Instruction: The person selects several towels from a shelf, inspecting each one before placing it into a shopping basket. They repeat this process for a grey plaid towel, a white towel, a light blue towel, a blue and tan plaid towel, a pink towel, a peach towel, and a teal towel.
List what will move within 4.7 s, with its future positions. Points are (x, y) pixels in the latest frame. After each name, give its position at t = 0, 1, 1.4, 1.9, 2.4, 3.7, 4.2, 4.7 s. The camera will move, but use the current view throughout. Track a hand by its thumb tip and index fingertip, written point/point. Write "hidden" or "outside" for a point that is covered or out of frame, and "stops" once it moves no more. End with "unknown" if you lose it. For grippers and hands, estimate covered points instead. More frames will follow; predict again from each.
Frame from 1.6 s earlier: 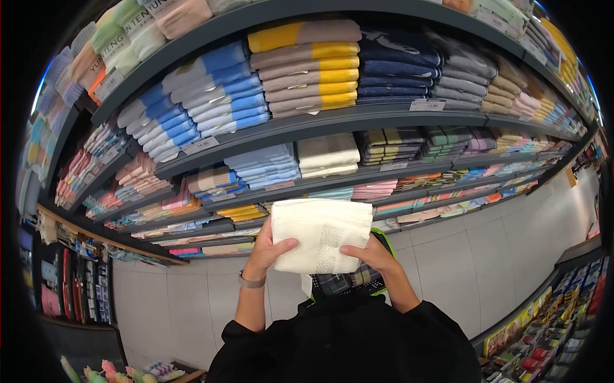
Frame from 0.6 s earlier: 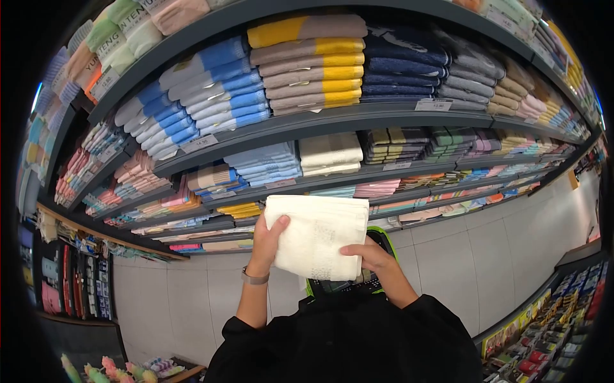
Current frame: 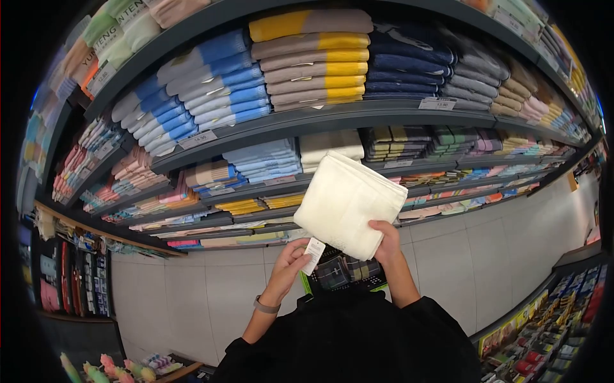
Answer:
white folded towel: (350, 205) (347, 240) (385, 252) (388, 279) (365, 343) (382, 294) (374, 289) (374, 300)
left hand: (308, 258)/(312, 243) (327, 262)/(319, 237) (361, 273)/(348, 253) (360, 295)/(348, 282) (329, 344)/(328, 331) (360, 311)/(355, 302) (335, 297)/(320, 286) (341, 309)/(342, 302)
right hand: (372, 222)/(361, 208) (364, 257)/(357, 232) (394, 264)/(385, 245) (392, 280)/(382, 269) (376, 331)/(365, 322) (387, 293)/(377, 285) (381, 286)/(372, 277) (382, 296)/(371, 287)

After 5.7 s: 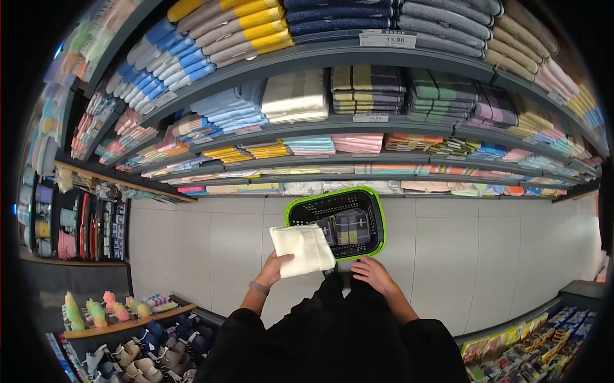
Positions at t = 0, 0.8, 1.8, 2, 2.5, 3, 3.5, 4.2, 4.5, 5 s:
white folded towel: (302, 251) (321, 258) (322, 233) (321, 234) (313, 237) stops
light blue folded towel: (228, 100) (228, 100) (228, 100) (228, 100) (228, 100) (228, 100) (229, 102) (220, 112) (228, 127) (246, 164)
left hand: (292, 256)/(293, 246) (311, 267)/(313, 258) (313, 235)/(313, 232) (312, 237)/(307, 230) (281, 259)/(282, 255) (222, 175)/(220, 167) (218, 107)/(212, 99) (191, 120)/(191, 111) (188, 151)/(188, 142) (191, 173)/(190, 156)
right hand: (366, 258)/(359, 257) (353, 250)/(335, 251) (358, 253)/(358, 255) (352, 252)/(351, 254) (320, 258)/(318, 261) (350, 269)/(350, 270) (357, 261)/(356, 261) (234, 140)/(223, 143) (228, 126)/(216, 119) (251, 164)/(235, 154)

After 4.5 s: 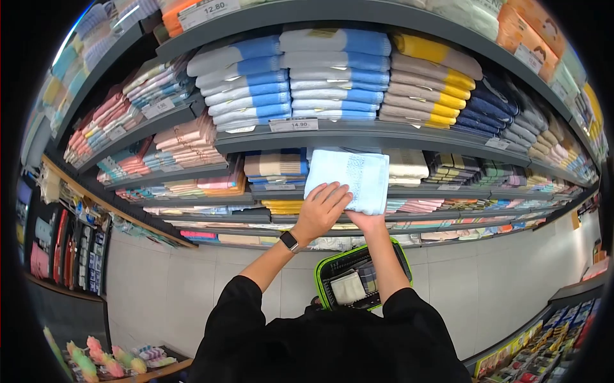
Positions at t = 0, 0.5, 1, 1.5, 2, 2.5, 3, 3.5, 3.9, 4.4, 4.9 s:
light blue folded towel: (347, 181) (376, 224) (380, 261) (383, 272) (377, 268) (378, 271) (372, 278) (369, 278) (374, 270) (397, 275) (414, 276)
left hand: (341, 205)/(349, 195) (358, 233)/(346, 211) (366, 269)/(362, 253) (375, 286)/(373, 261) (364, 272)/(360, 253) (363, 275)/(358, 250) (358, 279)/(352, 253) (352, 280)/(348, 257) (355, 286)/(350, 256) (389, 311)/(407, 287) (415, 326)/(430, 307)
right hand: (375, 184)/(359, 173) (413, 227)/(392, 216) (431, 251)/(408, 247) (423, 286)/(413, 263) (413, 280)/(405, 261) (407, 289)/(406, 263) (405, 293)/(402, 269) (404, 290)/(399, 269) (408, 280)/(404, 261) (411, 260)/(401, 253) (424, 248)/(415, 250)

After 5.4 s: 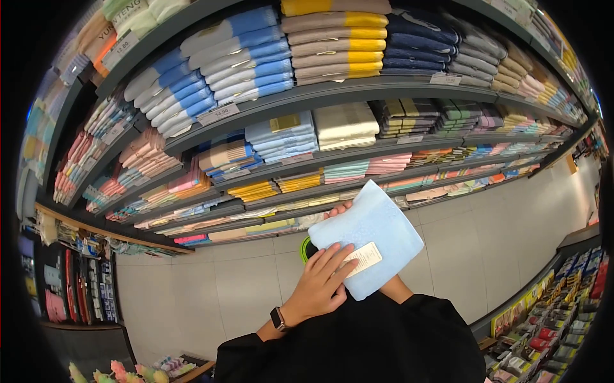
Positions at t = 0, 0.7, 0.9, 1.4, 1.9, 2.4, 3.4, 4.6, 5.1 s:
light blue folded towel: (367, 239) (316, 223) (319, 222) (342, 241) (360, 241) (331, 291) (339, 281) (365, 243) (365, 243)
left hand: (341, 283)/(356, 262) (305, 253)/(298, 233) (299, 248)/(301, 231) (297, 254)/(305, 239) (341, 258)/(333, 246) (316, 305)/(313, 292) (333, 286)/(330, 282) (351, 257)/(347, 255) (303, 297)/(304, 298)
right hand: (364, 209)/(351, 207) (352, 227)/(343, 214) (350, 240)/(339, 224) (367, 247)/(353, 233) (378, 233)/(366, 230) (348, 282)/(338, 280) (406, 283)/(402, 285) (432, 289)/(429, 291) (406, 288)/(403, 289)

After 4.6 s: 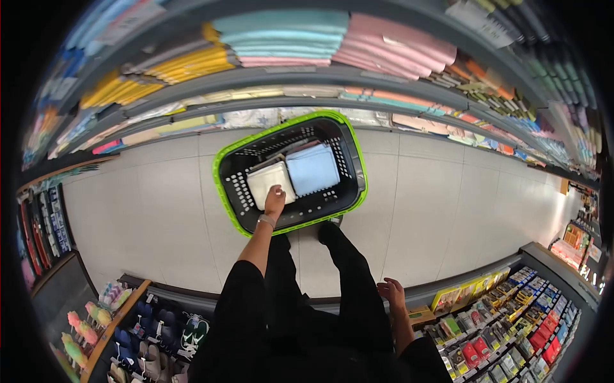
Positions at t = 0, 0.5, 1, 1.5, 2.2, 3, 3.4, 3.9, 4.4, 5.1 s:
blue and tan plaid towel: hidden hidden hidden hidden hidden hidden hidden (44, 201) (60, 238) (61, 239)
left hand: (283, 191)/(279, 185) (201, 254)/(204, 253) (194, 279)/(197, 274) (157, 244)/(162, 239) unknown
right hand: (389, 282)/(385, 279) (350, 292)/(346, 286) (343, 261)/(341, 256) (318, 241)/(317, 237) (225, 228)/(230, 223) (139, 192)/(142, 187) unknown

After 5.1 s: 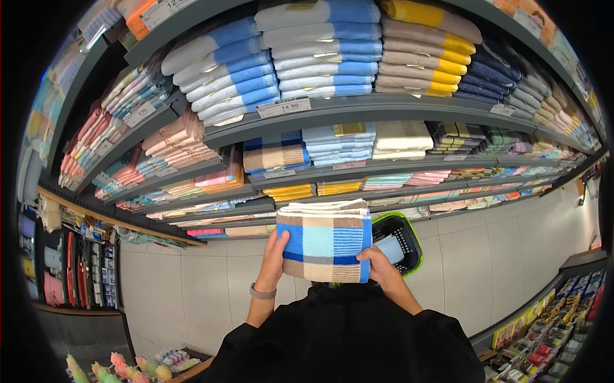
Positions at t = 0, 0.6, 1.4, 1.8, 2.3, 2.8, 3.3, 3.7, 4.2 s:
blue and tan plaid towel: (323, 242) (321, 243) (321, 243) (326, 260) (413, 239) (434, 241) (421, 271) (413, 275) (395, 270)
left hand: (286, 232)/(288, 221) (283, 228)/(291, 222) (284, 228)/(286, 219) (298, 264)/(298, 253) (410, 303)/(430, 292) (426, 292)/(437, 267) (397, 308)/(393, 297) (389, 333)/(392, 312) (381, 311)/(383, 294)
right hand: (358, 256)/(347, 243) (357, 255)/(346, 241) (352, 249)/(346, 234) (354, 255)/(348, 231) (444, 219)/(430, 210) (459, 222)/(448, 215) (425, 271)/(405, 263) (394, 295)/(390, 279) (427, 314)/(421, 293)

